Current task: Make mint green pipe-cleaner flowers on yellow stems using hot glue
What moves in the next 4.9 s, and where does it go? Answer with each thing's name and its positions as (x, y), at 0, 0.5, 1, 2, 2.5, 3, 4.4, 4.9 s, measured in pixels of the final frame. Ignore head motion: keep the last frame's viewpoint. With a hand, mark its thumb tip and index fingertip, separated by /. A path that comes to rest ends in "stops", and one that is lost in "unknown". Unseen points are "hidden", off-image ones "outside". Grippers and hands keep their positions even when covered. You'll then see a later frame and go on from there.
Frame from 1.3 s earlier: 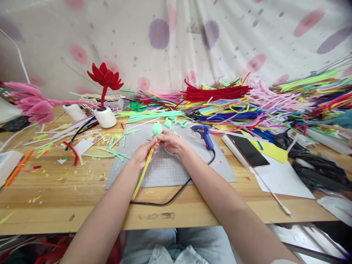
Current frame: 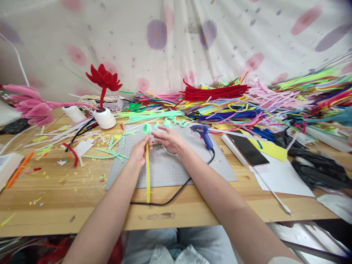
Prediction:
mint green pipe-cleaner flower on yellow stem: (147, 143) (152, 142) (153, 143) (153, 143) (151, 143) (147, 143) (155, 144) (156, 136)
left hand: (150, 135)/(151, 139) (151, 135)/(156, 139) (152, 135)/(160, 140) (154, 137)/(159, 137) (152, 136)/(156, 135) (147, 136)/(149, 136) (157, 135)/(161, 142) (158, 135)/(160, 143)
right hand: (155, 134)/(158, 128) (153, 134)/(158, 129) (161, 130)/(164, 126) (158, 128)/(155, 121) (156, 126)/(149, 119) (171, 130)/(173, 133) (165, 132)/(167, 132) (164, 130)/(166, 128)

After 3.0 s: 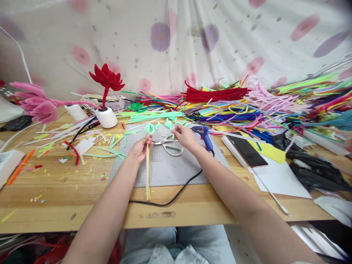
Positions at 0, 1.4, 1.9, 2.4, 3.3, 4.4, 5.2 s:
mint green pipe-cleaner flower on yellow stem: (149, 143) (156, 144) (158, 136) (160, 136) (160, 140) (158, 141) (157, 141)
left hand: (148, 136)/(151, 135) (159, 135)/(162, 142) (160, 135)/(161, 142) unknown
right hand: (172, 131)/(174, 133) (167, 132)/(168, 132) (166, 130)/(168, 128) (167, 130)/(169, 130) (165, 131)/(165, 131) (164, 134)/(162, 133) (163, 134)/(159, 133)

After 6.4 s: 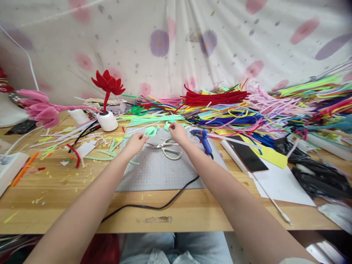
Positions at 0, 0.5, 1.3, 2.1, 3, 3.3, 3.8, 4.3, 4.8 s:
mint green pipe-cleaner flower on yellow stem: (149, 133) (143, 134) (156, 144) (152, 140) (153, 142) stops
mint green pipe-cleaner petal: (167, 126) (163, 127) (141, 140) stops
left hand: (149, 137)/(146, 142) (146, 128)/(149, 131) (157, 139)/(159, 140) (154, 132)/(155, 139) (155, 143)/(150, 149) (155, 143)/(148, 152) (153, 145)/(150, 152) stops
right hand: (168, 130)/(168, 129) (162, 132)/(165, 134) (154, 139)/(159, 142) (150, 136)/(156, 135) (157, 136)/(155, 133) (154, 140)/(151, 136) (155, 142)/(152, 136) (160, 136)/(152, 137) (160, 136)/(154, 137)

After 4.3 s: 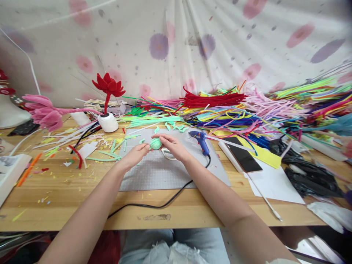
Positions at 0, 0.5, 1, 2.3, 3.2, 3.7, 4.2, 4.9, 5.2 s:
mint green pipe-cleaner flower on yellow stem: (154, 145) (154, 145) (154, 146) (156, 145) (157, 143) (158, 140) (154, 140) (160, 137) (161, 138)
right hand: (159, 138)/(152, 139) (159, 138)/(154, 139) (155, 141)/(154, 140) (155, 134)/(153, 140) (156, 132)/(155, 139) (159, 131)/(156, 126) (152, 134)/(152, 122) (157, 128)/(156, 124) (157, 129)/(155, 126)

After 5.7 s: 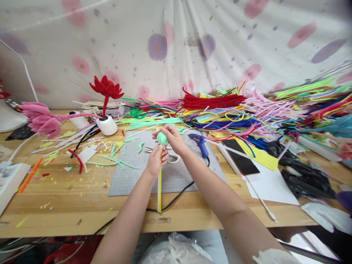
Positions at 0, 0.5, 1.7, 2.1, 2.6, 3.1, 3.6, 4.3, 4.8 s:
mint green pipe-cleaner flower on yellow stem: (162, 144) (161, 144) (160, 144) (153, 145) (155, 145) (148, 138) stops
left hand: (166, 143)/(165, 150) (164, 142)/(164, 150) (164, 144)/(161, 152) (156, 144)/(154, 151) (158, 145)/(156, 151) (149, 143)/(147, 150) (145, 145)/(144, 151) (146, 141)/(147, 147) (151, 142)/(151, 148)
right hand: (162, 128)/(163, 132) (162, 125)/(162, 130) (158, 120)/(159, 127) (160, 124)/(153, 127) (155, 129)/(154, 134) (156, 130)/(153, 129) (152, 137)/(148, 130) (152, 136)/(150, 126) (150, 137)/(152, 133)

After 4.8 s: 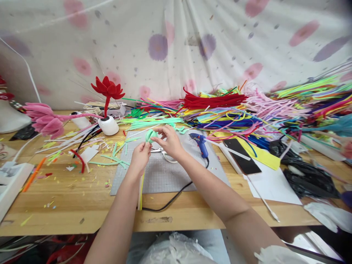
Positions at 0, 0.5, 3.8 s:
right hand: (151, 136)/(153, 132) (150, 140)/(152, 134) (157, 137)/(168, 131)

